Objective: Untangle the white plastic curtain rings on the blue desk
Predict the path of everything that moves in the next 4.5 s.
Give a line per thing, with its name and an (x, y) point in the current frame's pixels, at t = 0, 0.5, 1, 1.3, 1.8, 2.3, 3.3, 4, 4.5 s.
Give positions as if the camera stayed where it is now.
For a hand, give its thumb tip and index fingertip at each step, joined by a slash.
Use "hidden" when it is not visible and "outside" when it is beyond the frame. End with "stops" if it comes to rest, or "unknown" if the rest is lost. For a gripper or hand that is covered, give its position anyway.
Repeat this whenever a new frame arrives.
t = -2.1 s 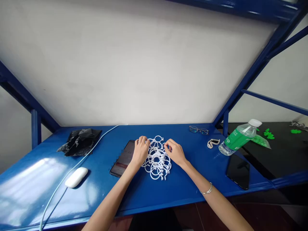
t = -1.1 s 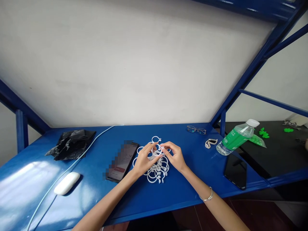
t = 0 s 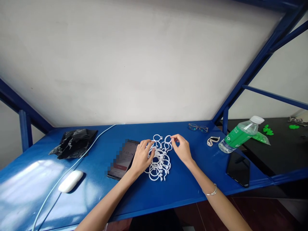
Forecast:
white plastic curtain ring: (168, 139) (177, 143) (177, 144) (177, 144) (177, 144) (177, 144) (177, 144) hidden hidden
white plastic curtain ring: hidden (168, 146) (166, 146) (165, 144) (159, 148) (156, 149) (158, 150) (176, 142) (177, 143)
left hand: (154, 148)/(156, 141) (151, 148)/(153, 146) (150, 147)/(153, 146) (157, 151)/(158, 143) (155, 150)/(158, 146) (158, 151)/(158, 142) (162, 155)/(159, 143) (153, 149)/(156, 143) (153, 150)/(157, 144)
right hand: (173, 139)/(171, 139) (183, 141)/(180, 141) (167, 149)/(164, 149) (166, 144)/(165, 143) (162, 148)/(161, 144) (163, 147)/(160, 145) (164, 146)/(162, 147) (179, 140)/(177, 140) (164, 143)/(159, 139)

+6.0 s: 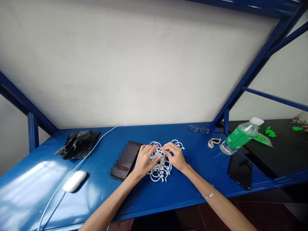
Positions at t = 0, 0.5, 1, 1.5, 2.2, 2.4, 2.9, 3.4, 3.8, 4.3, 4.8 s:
white plastic curtain ring: (158, 152) (160, 145) (174, 142) (174, 142) (174, 142) (174, 142) (174, 142) (174, 142) (174, 142) (174, 142) hidden
white plastic curtain ring: (167, 147) (167, 147) (167, 147) (167, 147) (163, 150) (162, 150) (159, 150) (159, 151) (158, 152) (159, 153) (176, 138)
left hand: (161, 155)/(160, 146) (159, 152)/(158, 140) (155, 150)/(157, 145) (155, 150)/(158, 146) (162, 156)/(162, 150) (161, 154)/(160, 156) (154, 146)/(155, 156) (163, 156)/(160, 145) (163, 156)/(159, 150) (163, 157)/(158, 152) (156, 150)/(157, 145)
right hand: (165, 149)/(161, 151) (167, 145)/(164, 146) (180, 142)/(178, 143) (167, 150)/(167, 151) (164, 150)/(164, 151) (165, 148)/(166, 152) (164, 149)/(162, 147) (165, 147)/(164, 147) (164, 149)/(162, 148) (163, 149)/(163, 151) (180, 137)/(180, 139)

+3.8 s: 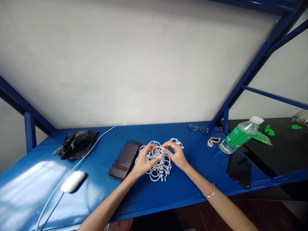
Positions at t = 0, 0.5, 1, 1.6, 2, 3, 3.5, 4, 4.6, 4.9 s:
white plastic curtain ring: (157, 151) (158, 153) (175, 138) (175, 142) (175, 142) (175, 142) (175, 142) (175, 142) (175, 142) hidden
white plastic curtain ring: hidden hidden hidden (157, 145) (158, 145) (159, 145) (156, 149) (157, 153) (158, 153) (167, 141)
left hand: (162, 156)/(158, 149) (162, 157)/(158, 151) (155, 150)/(156, 145) (154, 150)/(157, 147) (155, 150)/(158, 148) (157, 151)/(158, 144) (159, 153)/(158, 141) (160, 156)/(161, 144) (164, 158)/(161, 148) (157, 151)/(156, 142)
right hand: (163, 149)/(161, 148) (163, 149)/(163, 151) (180, 136)/(179, 138) (180, 140)/(179, 140) (166, 149)/(157, 147) (161, 151)/(159, 152) (163, 152)/(160, 147) (162, 150)/(161, 150) (163, 149)/(164, 152) (172, 140)/(171, 141)

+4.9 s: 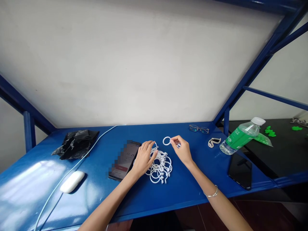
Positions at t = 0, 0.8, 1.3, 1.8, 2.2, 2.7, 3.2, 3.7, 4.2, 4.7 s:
white plastic curtain ring: (167, 141) (174, 142) (174, 142) (174, 142) (174, 142) hidden hidden hidden hidden hidden
white plastic curtain ring: (153, 145) (152, 143) (160, 144) (158, 150) (158, 153) (161, 146) (168, 144) (166, 142) stops
white plastic curtain ring: hidden hidden hidden hidden hidden hidden (145, 149) (149, 150) (156, 144) (156, 150)
left hand: (157, 151)/(157, 143) (155, 151)/(158, 150) (160, 157)/(167, 150) (161, 156)/(159, 146) (160, 155)/(159, 147) (158, 153)/(156, 141) (147, 150)/(147, 153) (149, 153)/(149, 154) (153, 146)/(153, 146) (157, 149)/(157, 151)
right hand: (172, 140)/(171, 142) (178, 140)/(176, 139) (166, 146)/(163, 144) (163, 149)/(161, 149) (164, 150)/(162, 151) (167, 145)/(165, 147) (175, 142)/(172, 142) (170, 145)/(167, 145) (165, 147)/(162, 143) (162, 151)/(159, 148)

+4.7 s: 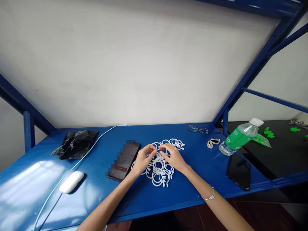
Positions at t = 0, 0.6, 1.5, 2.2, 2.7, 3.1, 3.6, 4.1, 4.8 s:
white plastic curtain ring: (155, 150) (155, 152) (157, 147) (158, 150) (164, 141) (167, 143) stops
left hand: (156, 149)/(157, 151) (151, 152)/(153, 153) (157, 152)/(155, 152) (160, 156)/(157, 149) (153, 150)/(154, 144) (147, 150)/(151, 152) (150, 152)/(151, 154) (152, 149)/(153, 153) (161, 155)/(159, 144)
right hand: (161, 151)/(158, 149) (162, 153)/(156, 153) (165, 148)/(162, 143) (164, 149)/(163, 150) (170, 143)/(169, 145) (172, 143)/(170, 145) (168, 146)/(166, 146) (162, 151)/(158, 147) (161, 151)/(159, 150)

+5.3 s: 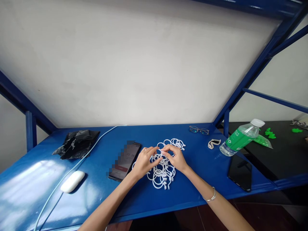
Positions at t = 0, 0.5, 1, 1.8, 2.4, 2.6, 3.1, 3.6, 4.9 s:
white plastic curtain ring: (157, 153) (160, 147) (167, 143) (167, 143) (167, 143) (167, 143) (167, 143) (167, 143) hidden
white plastic curtain ring: hidden hidden (159, 157) (157, 151) (156, 151) (157, 152) (157, 153) (158, 154) (166, 145)
left hand: (161, 157)/(160, 149) (159, 154)/(158, 142) (161, 160)/(161, 160) (155, 147)/(155, 150) (162, 155)/(159, 144) (161, 157)/(160, 144) (160, 158)/(160, 147) (161, 158)/(160, 149) (160, 154)/(160, 156)
right hand: (163, 151)/(161, 152) (165, 147)/(165, 149) (172, 144)/(171, 146) (164, 154)/(160, 148) (163, 150)/(162, 149) (162, 151)/(161, 149) (162, 151)/(160, 150) (162, 151)/(161, 152) (167, 147)/(164, 146)

